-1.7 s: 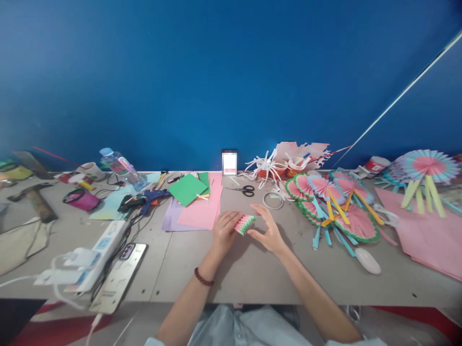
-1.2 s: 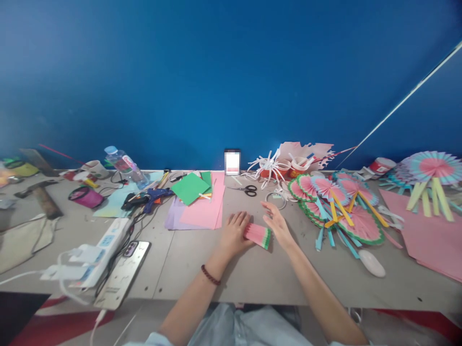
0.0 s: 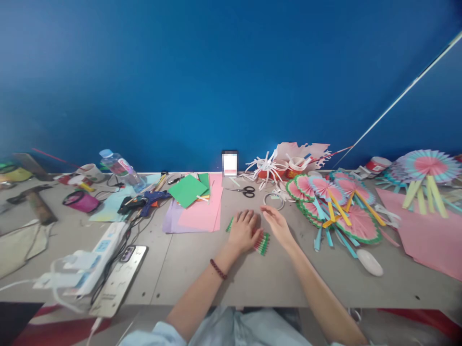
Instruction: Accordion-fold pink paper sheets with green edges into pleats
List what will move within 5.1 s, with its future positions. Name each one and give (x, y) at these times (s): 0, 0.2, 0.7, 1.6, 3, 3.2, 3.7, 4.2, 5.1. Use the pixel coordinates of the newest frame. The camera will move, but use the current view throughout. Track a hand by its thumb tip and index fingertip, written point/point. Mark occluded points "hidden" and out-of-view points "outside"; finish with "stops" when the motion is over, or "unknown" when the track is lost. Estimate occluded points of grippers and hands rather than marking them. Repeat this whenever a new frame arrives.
pleated pink paper with green edges: (249, 236) (249, 236) (245, 237) (248, 214) (241, 187) stops
left hand: (261, 229)/(258, 216) (260, 240)/(258, 231) (253, 242)/(257, 237) (247, 208)/(245, 207) (239, 190)/(239, 186) (239, 192)/(239, 186) (239, 190)/(240, 186) (242, 191)/(243, 187) (237, 189)/(244, 182)
right hand: (264, 213)/(261, 208) (262, 217)/(258, 215) (260, 222)/(255, 220) (248, 208)/(244, 201) (244, 191)/(244, 185) (243, 192)/(243, 186) (246, 191)/(244, 184) (249, 190)/(245, 184) (246, 193)/(245, 185)

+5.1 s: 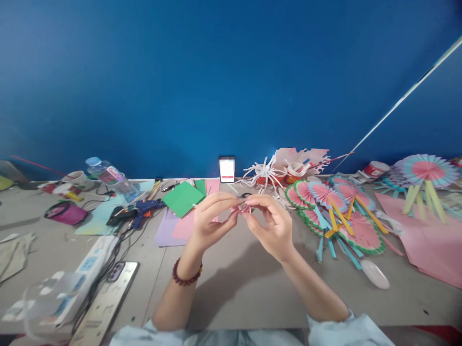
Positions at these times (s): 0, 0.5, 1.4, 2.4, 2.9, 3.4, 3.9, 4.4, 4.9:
pleated pink paper with green edges: (243, 210) (244, 210) (245, 212) (250, 215) stops
left hand: (237, 210)/(245, 204) (234, 209)/(243, 203) (239, 216)/(245, 208) (246, 220)/(251, 212) (247, 219)/(251, 212) (246, 218)/(251, 211) (246, 218)/(253, 212) (248, 218)/(255, 211) (249, 218)/(256, 209)
right hand: (247, 215)/(246, 207) (248, 215)/(247, 210) (249, 217)/(247, 211) (261, 214)/(253, 210) (261, 215)/(254, 211) (261, 213)/(255, 209) (261, 215)/(255, 215) (263, 213)/(258, 214) (266, 212)/(259, 214)

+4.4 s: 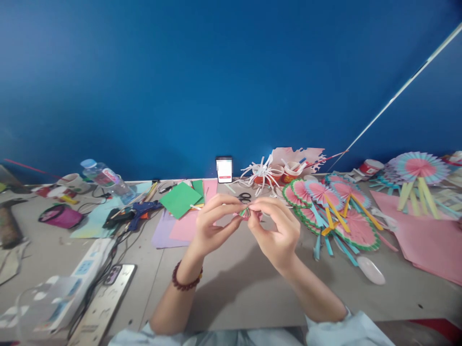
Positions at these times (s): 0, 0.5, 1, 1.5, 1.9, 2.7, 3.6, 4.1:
left hand: (241, 217)/(248, 209) (243, 216)/(249, 207) (242, 216)/(249, 207) (242, 216)/(249, 207) (237, 211)/(244, 201) stops

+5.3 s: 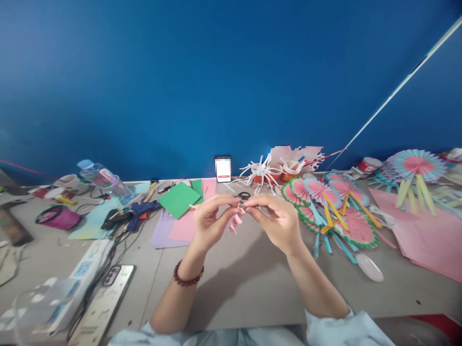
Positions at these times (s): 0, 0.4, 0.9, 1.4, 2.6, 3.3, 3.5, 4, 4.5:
left hand: (237, 210)/(240, 203) (239, 212)/(241, 209) (240, 210)/(239, 208) (238, 208)/(239, 208) (238, 210)/(238, 211) (241, 210)/(240, 207) (238, 207)/(237, 207) (238, 212)/(238, 206) (230, 203)/(231, 202)

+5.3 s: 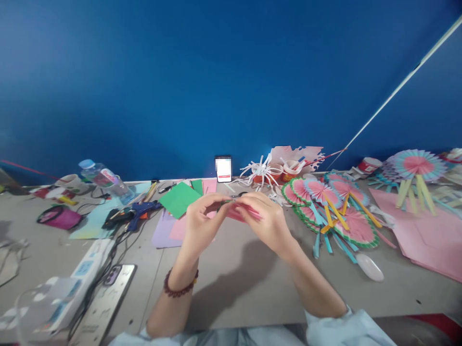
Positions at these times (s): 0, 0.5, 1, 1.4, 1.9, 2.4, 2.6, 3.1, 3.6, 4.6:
pleated pink paper with green edges: (238, 209) (238, 209) (238, 210) (237, 210) (237, 209) (234, 209) (235, 209) (231, 208) (228, 206) (225, 206)
left hand: (233, 205)/(233, 203) (230, 205)/(231, 202) (234, 204)/(233, 203) (231, 202)/(229, 203) (230, 200)/(228, 201) (225, 200)/(223, 200) (225, 200)/(222, 200) (217, 198)/(214, 197) (216, 196)/(212, 196) (211, 195)/(207, 195)

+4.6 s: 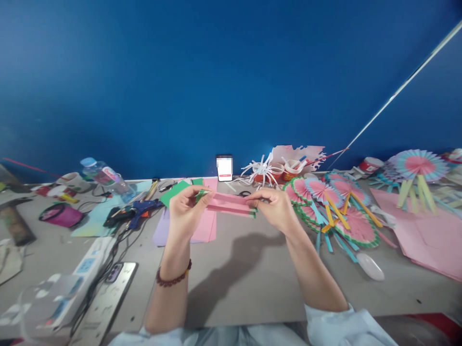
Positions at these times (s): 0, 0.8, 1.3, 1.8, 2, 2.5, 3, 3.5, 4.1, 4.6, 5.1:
pleated pink paper with green edges: (229, 204) (232, 204) (233, 204) (240, 211) (241, 208) (240, 205) (238, 195) (237, 194) (235, 197) (235, 198) (236, 202)
left hand: (215, 193)/(210, 193) (215, 198)/(212, 194) (214, 195)/(212, 194) (229, 205)/(233, 192) (232, 204)/(229, 187) (235, 205)/(240, 197) (233, 204)/(238, 205) (233, 205)/(237, 205) (230, 205)/(234, 202) (232, 207)/(236, 201) (235, 206)/(234, 203)
right hand: (248, 200)/(245, 200) (258, 195)/(252, 194) (260, 193)/(253, 195) (243, 207)/(239, 205) (246, 201)/(242, 204) (246, 202)/(242, 201) (247, 204)/(243, 205) (246, 205)/(239, 205) (242, 211)/(233, 202) (242, 214)/(235, 201) (248, 211)/(235, 202)

